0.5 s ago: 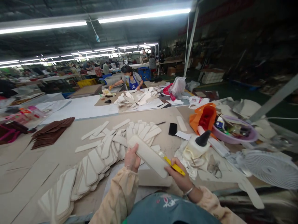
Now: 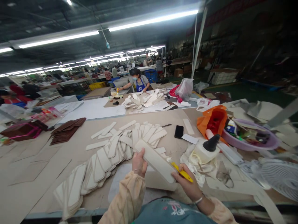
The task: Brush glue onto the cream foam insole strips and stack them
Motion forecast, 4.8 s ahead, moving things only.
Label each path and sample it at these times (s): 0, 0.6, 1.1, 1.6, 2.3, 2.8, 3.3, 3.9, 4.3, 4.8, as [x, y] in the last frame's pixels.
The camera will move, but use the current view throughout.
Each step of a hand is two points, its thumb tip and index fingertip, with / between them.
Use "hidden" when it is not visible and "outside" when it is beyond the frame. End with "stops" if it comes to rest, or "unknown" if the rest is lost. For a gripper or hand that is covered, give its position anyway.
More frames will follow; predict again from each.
yellow glue brush: [183, 173] [186, 167] [176, 159] [156, 148] [164, 153] [165, 175] [154, 176] [165, 177] [170, 179] [164, 177]
cream foam insole strip: [156, 161] [158, 167] [152, 167] [141, 153] [135, 137] [137, 139] stops
left hand: [144, 148]/[142, 145] [139, 159]/[139, 159] [134, 160]/[136, 162] unknown
right hand: [174, 173]/[181, 173] [181, 169]/[187, 169] [171, 160]/[176, 162] [152, 150]/[155, 150] [160, 156]/[162, 155] [164, 175]/[163, 176] [154, 177]/[151, 177] [163, 177]/[161, 177] [168, 178]/[166, 178] [162, 178]/[160, 177]

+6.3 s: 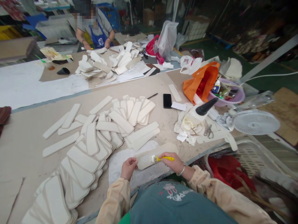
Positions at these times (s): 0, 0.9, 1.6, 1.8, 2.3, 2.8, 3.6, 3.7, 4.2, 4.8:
yellow glue brush: [163, 159] [177, 153] [167, 159] [182, 153] [187, 151] [165, 160] [160, 158] [156, 159] [160, 162] [178, 159]
right hand: [163, 159]/[160, 159] [174, 154]/[171, 153] [168, 158]/[165, 157] [179, 154]/[176, 153] [183, 151]/[180, 150] [166, 161]/[162, 160] [158, 159]/[154, 158] [156, 161]/[152, 159] [162, 163]/[158, 162] [177, 160]/[173, 159]

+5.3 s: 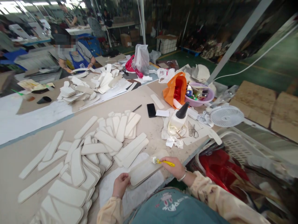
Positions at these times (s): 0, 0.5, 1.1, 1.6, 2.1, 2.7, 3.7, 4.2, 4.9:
yellow glue brush: [164, 162] [182, 158] [185, 164] [186, 163] [187, 162] [183, 167] [166, 155] stops
cream foam insole strip: [132, 146] [132, 146] [132, 146] [132, 146] [131, 145] [159, 184] [148, 168] stops
left hand: [132, 176]/[130, 177] [125, 176]/[127, 179] [125, 159]/[126, 158] unknown
right hand: [164, 163]/[161, 162] [178, 159]/[175, 155] [182, 167]/[180, 161] unknown

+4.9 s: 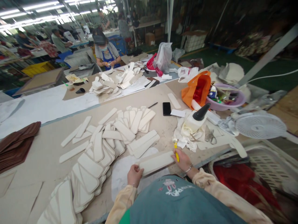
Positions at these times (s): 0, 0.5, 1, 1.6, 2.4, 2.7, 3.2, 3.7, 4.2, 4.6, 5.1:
yellow glue brush: [176, 152] [179, 151] [176, 144] [202, 138] [203, 138] [195, 145] [197, 142] [185, 144] [180, 144] [177, 148] [174, 148]
cream foam insole strip: [157, 162] [157, 162] [154, 155] [190, 158] [199, 161] [169, 149] [165, 154] [161, 166] [159, 165] [158, 165] [156, 164]
left hand: [142, 169]/[139, 168] [143, 168]/[141, 166] [147, 147]/[145, 146] [173, 144]/[169, 134] [181, 143]/[179, 135] [143, 135]/[141, 130] [142, 155]/[138, 148] [145, 175]/[142, 165] [147, 177]/[144, 166] [148, 177]/[146, 168] [143, 173]/[141, 174]
right hand: [174, 155]/[174, 154] [175, 155]/[177, 153] [170, 157]/[176, 150] [193, 145]/[200, 143] [194, 150]/[201, 143] [186, 157]/[192, 148] [190, 149]/[196, 146] [180, 149]/[183, 147] [177, 148]/[178, 146] [175, 150]/[175, 150] [171, 151]/[171, 151]

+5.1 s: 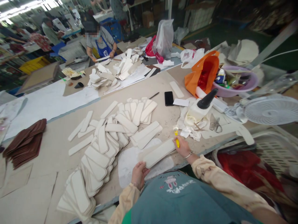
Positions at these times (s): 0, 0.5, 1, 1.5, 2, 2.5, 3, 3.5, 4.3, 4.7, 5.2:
yellow glue brush: [177, 138] [171, 143] [161, 148] [181, 137] [180, 142] [198, 147] [194, 152] [191, 145] [194, 125] [194, 117] [197, 121]
cream foam insole strip: [159, 154] [156, 156] [158, 155] [159, 154] [152, 141] [162, 141] [167, 148] [144, 131] [127, 123] stops
beige insole backing strip: hidden hidden hidden hidden [156, 145] [166, 147] [170, 153] [143, 131] hidden hidden hidden
left hand: [146, 163]/[145, 163] [147, 161]/[145, 163] [148, 161]/[146, 163] [146, 159]/[144, 160] [137, 131]/[135, 130] [138, 129]/[136, 125] [176, 155]/[174, 147] [147, 131]/[145, 128] [139, 138]/[138, 132] stops
right hand: [174, 141]/[174, 141] [168, 150]/[168, 150] [160, 156]/[159, 153] [177, 143]/[179, 141] [175, 148]/[181, 146] [192, 149]/[198, 150] [189, 156]/[193, 156] [189, 148]/[191, 148] unknown

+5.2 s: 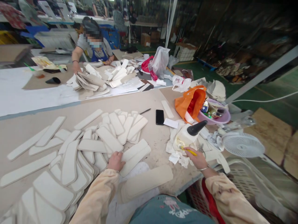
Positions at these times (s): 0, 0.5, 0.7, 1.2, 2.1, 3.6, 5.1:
yellow glue brush: [188, 150] [200, 154] [201, 159] [157, 187] [163, 181] [152, 194] [177, 186]
left hand: [122, 162]/[122, 155] [126, 178]/[124, 171] [131, 194]/[126, 179] [134, 201]/[130, 179] [132, 202]/[128, 183] stops
right hand: [186, 151]/[184, 150] [208, 154]/[202, 155] [208, 161]/[204, 163] [158, 186]/[154, 186] [163, 183]/[160, 181] [153, 196]/[149, 195] [176, 188]/[173, 184]

